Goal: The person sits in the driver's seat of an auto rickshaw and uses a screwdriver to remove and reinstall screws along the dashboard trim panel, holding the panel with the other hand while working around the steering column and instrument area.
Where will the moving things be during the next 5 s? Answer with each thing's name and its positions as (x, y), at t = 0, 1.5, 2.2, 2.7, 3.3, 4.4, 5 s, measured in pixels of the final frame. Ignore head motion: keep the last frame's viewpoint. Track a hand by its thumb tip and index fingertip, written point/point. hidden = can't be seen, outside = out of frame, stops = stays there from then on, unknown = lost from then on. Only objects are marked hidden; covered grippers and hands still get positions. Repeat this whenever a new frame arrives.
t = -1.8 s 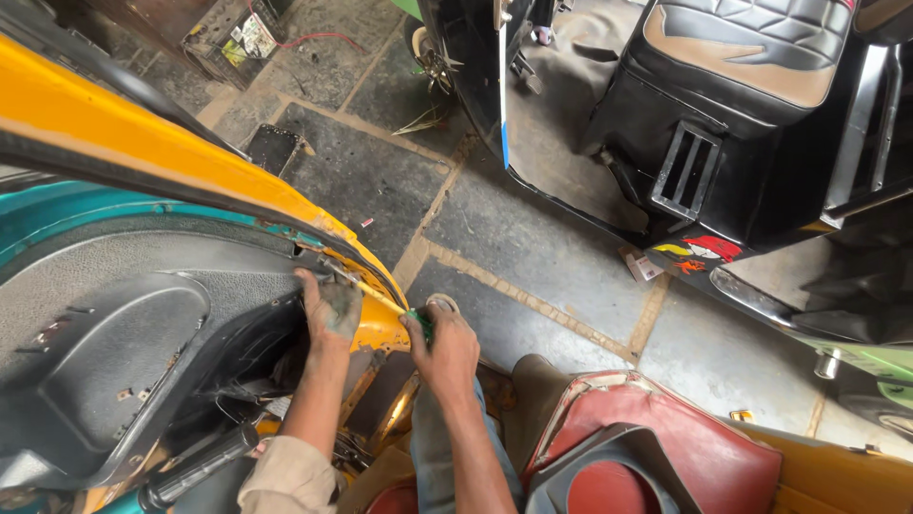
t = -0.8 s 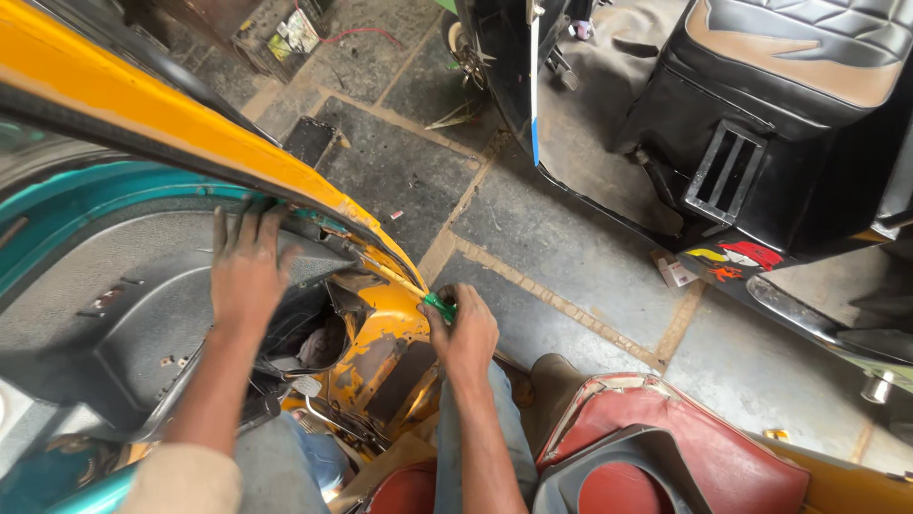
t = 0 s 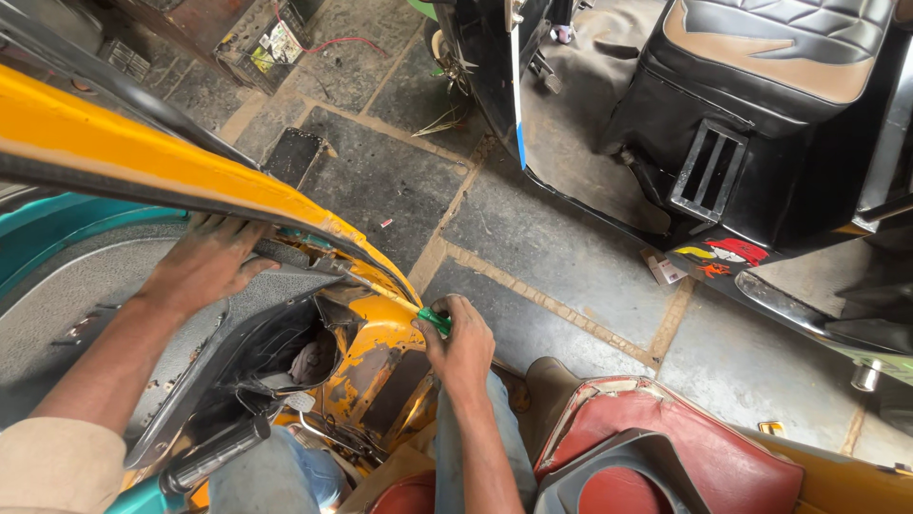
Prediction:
screwdriver with green handle and yellow shaft: (399, 301) (400, 303) (418, 349) (398, 335) (375, 318) hidden (428, 357)
gray plastic dashboard panel: (143, 343) (142, 340) (137, 347) (132, 361) (134, 347) (126, 362) (128, 357)
left hand: (275, 271)/(269, 218) (282, 276)/(273, 228) (308, 291)/(291, 242) (300, 296)/(292, 253) (281, 273)/(272, 262) (255, 249)/(257, 254) (264, 250)/(263, 238)
right hand: (416, 321)/(438, 311) (417, 324)/(439, 313) (334, 296)/(346, 276) (338, 290)/(348, 283) (300, 289)/(294, 281) (326, 294)/(304, 282) (422, 275)/(435, 276)

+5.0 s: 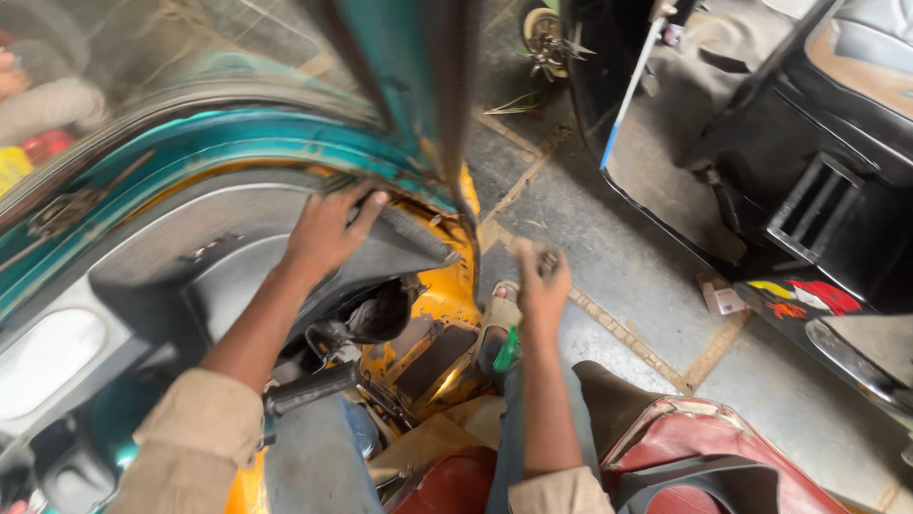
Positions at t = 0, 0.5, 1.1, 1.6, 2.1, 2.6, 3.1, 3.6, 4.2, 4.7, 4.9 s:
screwdriver with green handle and yellow shaft: (512, 337) (506, 338) (508, 290) (483, 311) (500, 315) (522, 306) (515, 301) (501, 314) stops
left hand: (384, 197)/(377, 186) (318, 267)/(328, 242) (332, 264)/(323, 254) (427, 248)/(436, 244) (447, 267)/(453, 251) (471, 248)/(434, 228) (475, 261)/(435, 218) (438, 252)/(443, 241) (437, 257)/(446, 248) (448, 261)/(452, 252) (438, 256)/(446, 253)
right hand: (522, 253)/(533, 257) (492, 320)/(490, 336) (491, 321)/(511, 294) (493, 349)/(507, 323) (510, 345)/(524, 330) (528, 332)/(545, 310) (519, 331)/(536, 312) (511, 345)/(522, 326) stops

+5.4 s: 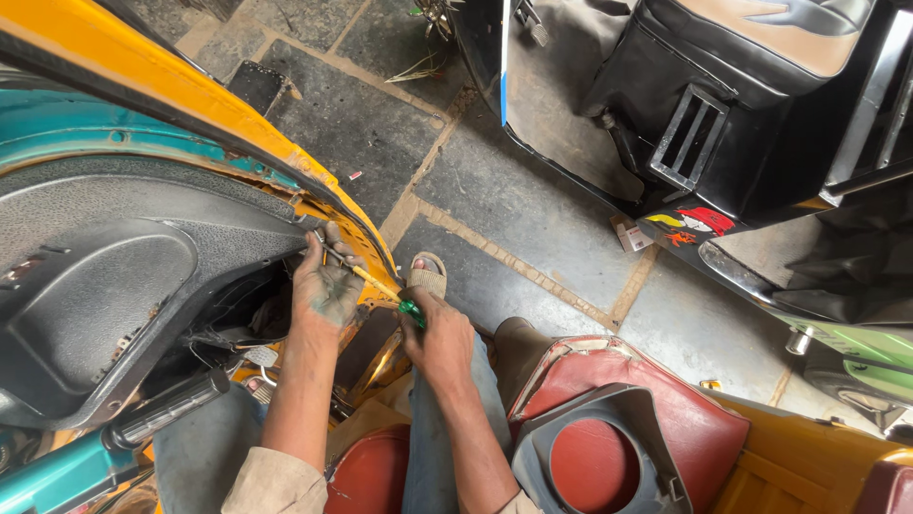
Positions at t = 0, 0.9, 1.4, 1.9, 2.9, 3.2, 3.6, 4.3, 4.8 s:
screwdriver with green handle and yellow shaft: (378, 287) (377, 274) (379, 271) (376, 269) (376, 265) (373, 261) (373, 265) (369, 259) (367, 257)
left hand: (307, 232)/(323, 228) (319, 229)/(332, 224) (319, 228)/(330, 223) (313, 244)/(317, 238) (277, 241)/(272, 244) (296, 237)/(307, 233) (287, 224)/(316, 216) (285, 216)/(316, 208) (286, 228)/(275, 238)
right hand: (400, 315)/(407, 299) (400, 307)/(405, 287) (399, 304)/(405, 283) (394, 297)/(415, 278) (395, 286)/(410, 275) (394, 286)/(408, 274) (391, 287)/(409, 277) (385, 284)/(404, 265) (382, 282)/(404, 270)

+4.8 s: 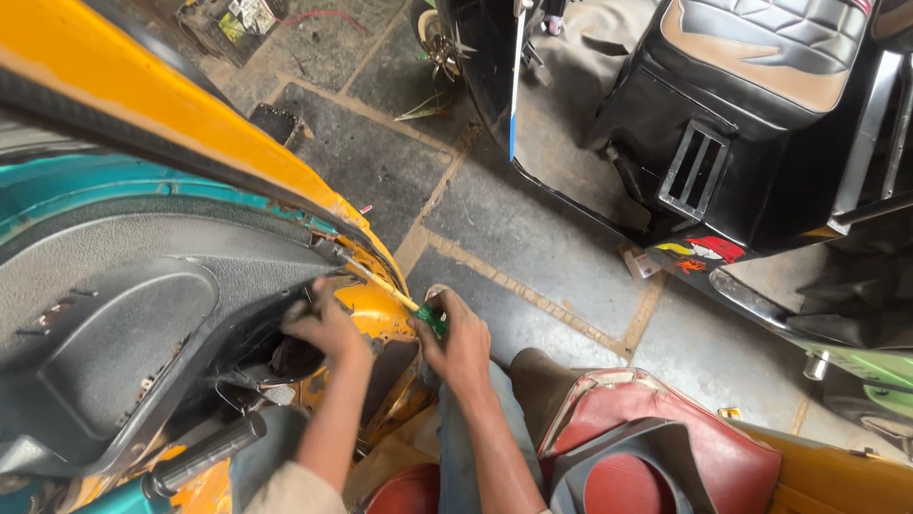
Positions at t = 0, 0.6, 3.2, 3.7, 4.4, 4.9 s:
screwdriver with green handle and yellow shaft: (397, 296) (396, 293) (377, 292) (393, 287) (395, 284) (399, 270)
gray plastic dashboard panel: (121, 340) (121, 331) hidden (117, 313) (63, 354) (55, 342)
left hand: (315, 268)/(302, 277) (241, 209)/(238, 172) unknown
right hand: (411, 320)/(433, 307) (413, 316)/(432, 298) (391, 318)/(416, 306) (413, 310)/(419, 306) (406, 307)/(421, 298) (412, 291)/(436, 278)

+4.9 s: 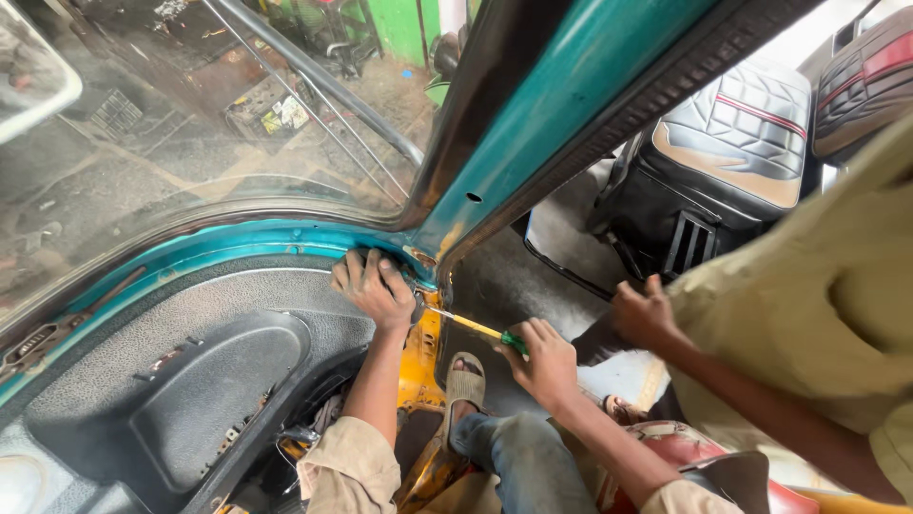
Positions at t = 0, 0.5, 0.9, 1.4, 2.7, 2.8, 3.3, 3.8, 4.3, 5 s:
left hand: (389, 259)/(382, 247) (389, 261)/(382, 249) (390, 260)/(383, 248) (392, 256)/(383, 247) (386, 263)/(374, 260) (396, 292)/(368, 291) (426, 315)/(379, 311) (376, 263)/(345, 244) (401, 274)/(339, 259) (424, 301)/(343, 274)
right hand: (497, 346)/(514, 337) (495, 346)/(507, 342) (499, 344)/(506, 349) (500, 334)/(507, 338) (498, 352)/(507, 343) (495, 349)/(504, 352) (488, 354)/(504, 346) (488, 355)/(504, 347) (496, 354)/(503, 339) (496, 344)/(498, 332)

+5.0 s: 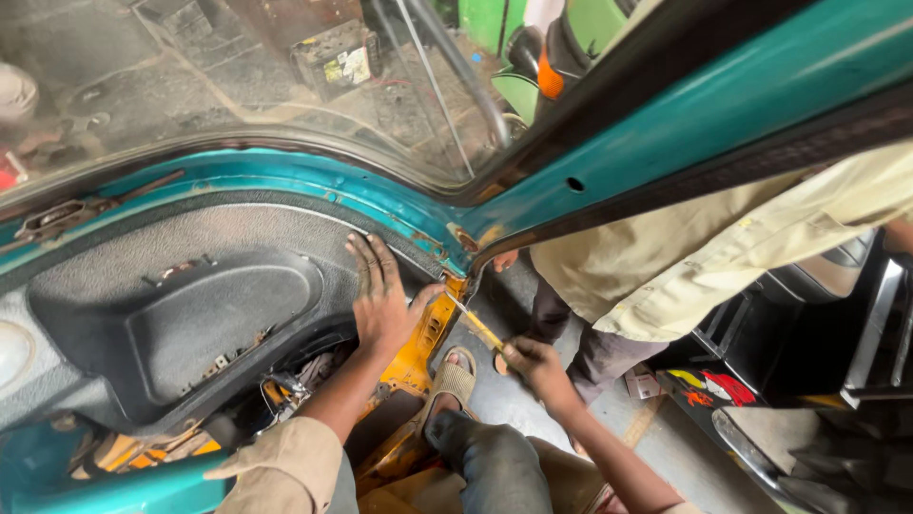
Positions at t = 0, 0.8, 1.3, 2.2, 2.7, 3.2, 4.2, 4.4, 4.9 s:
right hand: (505, 351)/(509, 340) (508, 352)/(509, 345) (499, 368)/(504, 353) (503, 360)/(510, 343) (502, 354)/(503, 348) (510, 341)/(499, 359) (502, 356)/(509, 344) (506, 341)/(492, 360) (506, 353)/(507, 355)

